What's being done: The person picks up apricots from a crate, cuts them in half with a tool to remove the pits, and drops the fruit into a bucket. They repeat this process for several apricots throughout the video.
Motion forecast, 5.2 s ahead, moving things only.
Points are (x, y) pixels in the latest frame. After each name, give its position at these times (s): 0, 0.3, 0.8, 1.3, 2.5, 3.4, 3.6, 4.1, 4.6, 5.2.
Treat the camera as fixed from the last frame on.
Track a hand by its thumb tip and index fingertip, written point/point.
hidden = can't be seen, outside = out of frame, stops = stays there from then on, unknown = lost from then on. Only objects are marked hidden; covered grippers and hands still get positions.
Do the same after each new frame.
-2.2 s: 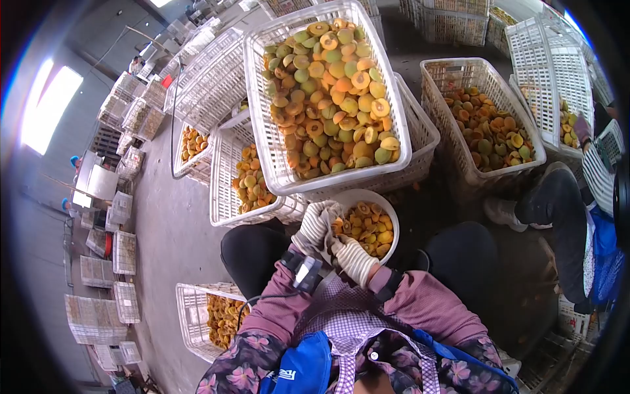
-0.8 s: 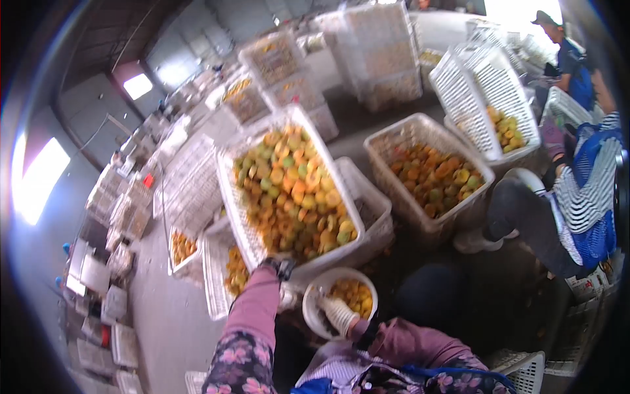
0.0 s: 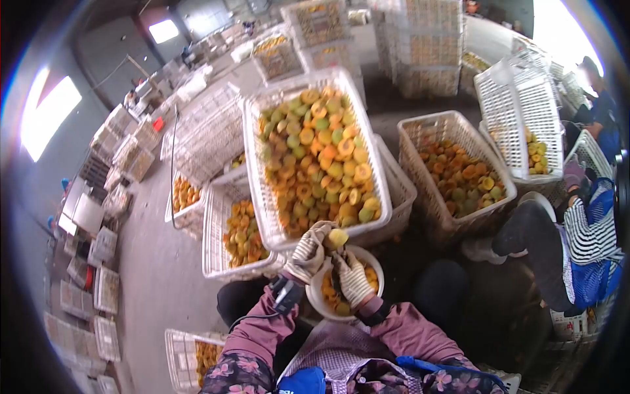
metal pitting tool: (340, 253) (333, 261) (454, 217) (432, 231) (411, 229) (334, 263) (359, 272) (330, 281) (449, 270) (339, 264)
yellow-green apricot half: (338, 237) (349, 258) hidden hidden hidden (322, 282) (314, 278) (321, 266) (324, 258) (330, 262)
left hand: (322, 229)/(333, 225) (318, 244)/(330, 240) (330, 260)/(331, 255) (321, 261)/(316, 252) (307, 261)/(309, 257) (303, 269)/(322, 268) (301, 266)/(318, 266) (308, 253)/(322, 254) (311, 249)/(321, 245) (321, 255)/(328, 254)
right hand: (336, 260)/(331, 257) (330, 272)/(331, 261) (447, 225)/(432, 233) (429, 243)/(425, 238) (413, 248)/(413, 240) (325, 276)/(337, 268) (354, 289)/(355, 284) (332, 291)/(333, 295) (446, 283)/(437, 285) (335, 269)/(343, 266)

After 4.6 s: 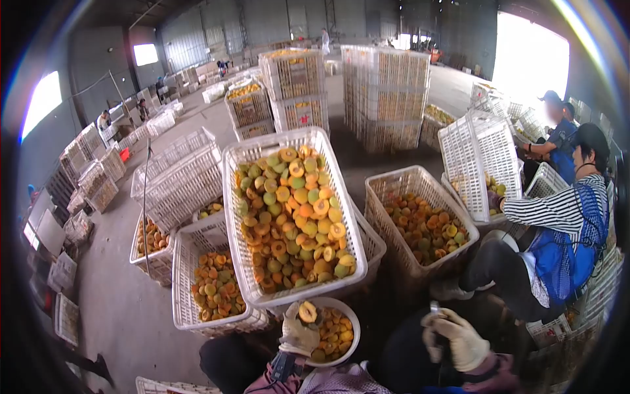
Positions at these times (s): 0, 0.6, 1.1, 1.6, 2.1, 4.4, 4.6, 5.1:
metal pitting tool: (435, 311) (321, 317) (316, 330) (315, 344) (324, 324) (310, 345) (318, 332) (322, 319)
yellow-green apricot half: (307, 312) (312, 316) (313, 319) (316, 334) hidden hidden hidden hidden
left hand: (295, 305)/(303, 301) (304, 310)/(309, 308) (305, 311)/(310, 308) (314, 320)/(318, 322) (332, 277)/(335, 275) (279, 294)/(260, 287) (303, 251)/(306, 242) (324, 259)/(326, 252)
right hand: (434, 322)/(425, 324) (318, 322)/(325, 319) (313, 334)/(315, 332) (307, 342)/(301, 351) (324, 320)/(318, 337) (310, 346)/(304, 355) (314, 336)/(312, 346) (319, 321)/(317, 327)

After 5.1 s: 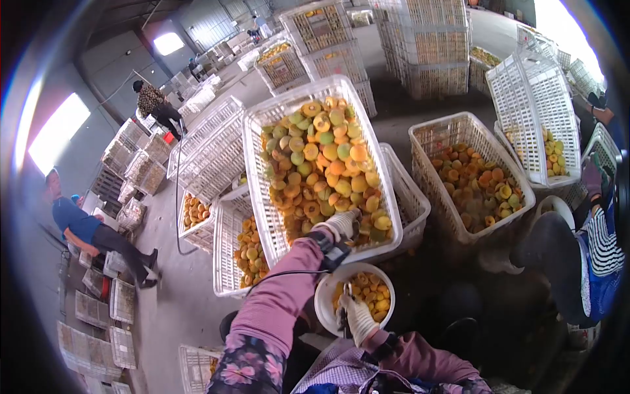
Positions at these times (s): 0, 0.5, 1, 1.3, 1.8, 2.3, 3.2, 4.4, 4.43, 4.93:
metal pitting tool: (348, 292) (347, 290) (344, 294) (340, 301) (337, 306) (334, 320) (358, 275) (336, 306) (335, 309) (332, 311)
yellow apricot half: hidden (339, 282) (335, 290) (333, 294) (331, 300) (332, 312) hidden hidden hidden hidden
orange apricot half: hidden hidden hidden hidden hidden hidden (350, 259) (339, 297) stops
left hand: (356, 222)/(360, 214) (324, 265)/(335, 272) (319, 273)/(331, 280) (322, 284)/(330, 278) (320, 288)/(325, 288) (331, 301)/(332, 283) (341, 248)/(346, 241) (340, 290)/(342, 284) (342, 291)/(343, 287) (332, 290)/(337, 272)
right hand: (344, 294)/(342, 299) (344, 298)/(349, 291) (339, 303)/(350, 286) (335, 308)/(345, 298) (332, 314)/(336, 309) (325, 323)/(322, 326) (354, 286)/(351, 285) (333, 310)/(335, 309) (330, 313)/(330, 311) (328, 313)/(322, 320)

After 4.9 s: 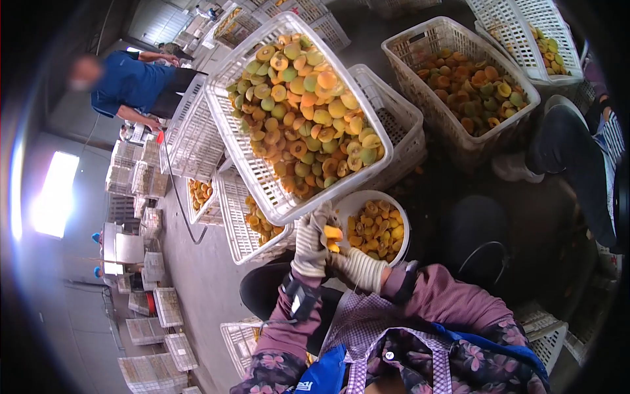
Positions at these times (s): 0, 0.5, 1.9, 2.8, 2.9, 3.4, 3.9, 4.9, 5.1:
metal pitting tool: (333, 250) (346, 234) (349, 225) (342, 242) (338, 250) (337, 246) (340, 229) (348, 220) (359, 207)
yellow apricot half: hidden hidden (331, 213) (331, 238) (330, 244) hidden hidden hidden hidden
left hand: (325, 226)/(326, 205) (324, 164)/(327, 154) (318, 214)/(328, 203) (314, 225)/(334, 227) (318, 231)/(336, 236) (270, 138)/(275, 125) (337, 142)/(337, 129) (191, 168)/(188, 157) (193, 161)/(191, 149)
right hand: (328, 253)/(326, 262) (342, 234)/(339, 244) (341, 237)/(342, 229) (333, 248)/(332, 247) (328, 257)/(326, 260) (337, 248)/(339, 261) (339, 231)/(341, 246) (344, 199)/(343, 214) (356, 185)/(358, 201)

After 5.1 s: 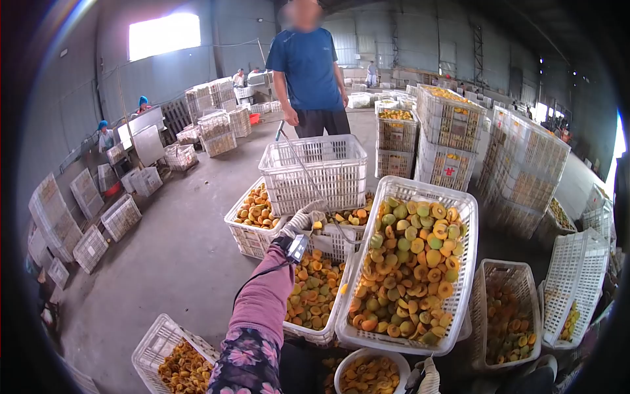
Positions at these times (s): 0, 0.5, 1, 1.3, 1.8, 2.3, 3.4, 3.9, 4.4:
metal pitting tool: (417, 371) (424, 361) (427, 357) (428, 358) (426, 358) (426, 359) (429, 362) (387, 364) (389, 360)
orange apricot half: (317, 226) (317, 225) (318, 225) (318, 225) (313, 227) (307, 235) hidden (383, 350) (388, 356)
left hand: (322, 219)/(326, 206) (322, 217)/(328, 205) (323, 214)/(327, 206) (324, 215)/(328, 207) (320, 221)/(323, 212) (312, 231)/(314, 221) (282, 227)/(281, 221) (377, 328)/(382, 337) (380, 337)/(392, 347)
right hand: (429, 359)/(419, 368) (429, 354)/(420, 363) (430, 354)/(420, 363) (433, 353)/(424, 365) (429, 356)/(418, 363) (430, 354)/(419, 364) (432, 359)/(421, 368) (382, 372)/(377, 368) (386, 367)/(384, 362)

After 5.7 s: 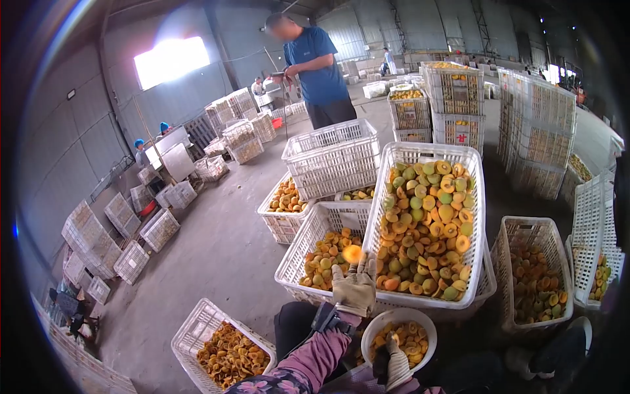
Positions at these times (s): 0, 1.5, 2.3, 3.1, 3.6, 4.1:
metal pitting tool: (391, 341) (408, 345) (399, 322) (388, 327) (391, 331) (393, 335)
orange apricot half: hidden hidden (391, 309) (390, 317) (391, 332) hidden
left hand: (357, 262)/(372, 262) (409, 286)/(414, 279) (383, 300)/(395, 301) (394, 315)/(395, 313) (398, 325)/(400, 324) (401, 279)/(397, 277)
right hand: (393, 337)/(382, 351) (415, 330)/(403, 339) (388, 330)/(392, 319) (382, 332)/(385, 329) (380, 337)/(369, 345) (398, 324)/(388, 338)

